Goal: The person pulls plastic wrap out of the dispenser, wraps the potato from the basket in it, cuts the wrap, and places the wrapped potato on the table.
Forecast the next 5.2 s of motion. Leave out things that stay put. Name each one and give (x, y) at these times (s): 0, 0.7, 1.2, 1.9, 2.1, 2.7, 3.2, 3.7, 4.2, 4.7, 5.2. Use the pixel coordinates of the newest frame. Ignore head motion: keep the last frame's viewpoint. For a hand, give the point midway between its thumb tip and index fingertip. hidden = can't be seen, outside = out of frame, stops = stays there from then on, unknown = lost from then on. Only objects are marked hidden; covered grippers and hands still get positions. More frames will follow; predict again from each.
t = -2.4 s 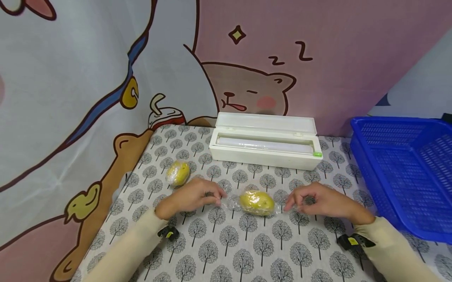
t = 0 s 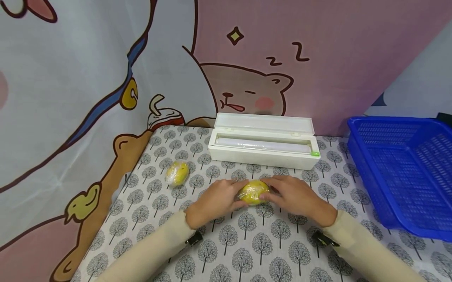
left hand: (254, 193) (251, 193) (244, 200) (258, 209) (260, 209) (248, 196) (256, 197) (259, 196) (257, 191) stops
right hand: (264, 188) (257, 196) (259, 194) (260, 204) (259, 205) (260, 201) (260, 200) (261, 200) (263, 197) (265, 194) (260, 189)

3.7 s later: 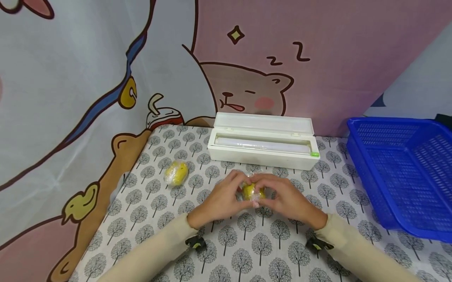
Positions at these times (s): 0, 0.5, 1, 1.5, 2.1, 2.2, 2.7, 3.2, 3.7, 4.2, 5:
yellow potato: (254, 193) (253, 194) (254, 195) (254, 195) (253, 200) stops
sheet of clear plastic wrap: (254, 196) (254, 197) (254, 196) (253, 197) (257, 209) (256, 210) (253, 209) (254, 209) (251, 204) stops
left hand: (259, 196) (257, 191) (255, 191) (256, 188) (252, 185) (253, 186) (253, 200) (256, 201) (260, 202) (257, 196) (256, 204)
right hand: (260, 200) (263, 198) (264, 194) (259, 190) (264, 198) (263, 199) (266, 202) (261, 205) (255, 205) (252, 202) (256, 205)

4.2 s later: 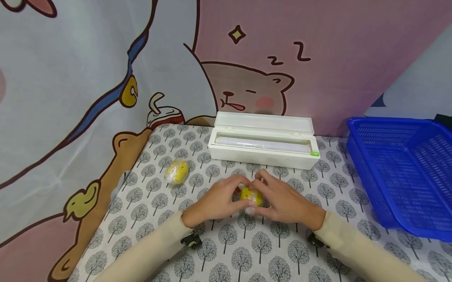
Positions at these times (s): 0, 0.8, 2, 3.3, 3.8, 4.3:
yellow potato: (251, 198) (252, 198) (253, 201) (254, 205) (252, 204) (224, 189)
sheet of clear plastic wrap: (251, 201) (252, 200) (253, 202) (254, 205) (252, 204) (224, 189)
left hand: (257, 195) (256, 202) (258, 202) (265, 199) (260, 202) (233, 192)
right hand: (253, 201) (256, 203) (264, 189) (261, 197) (266, 196) (275, 195)

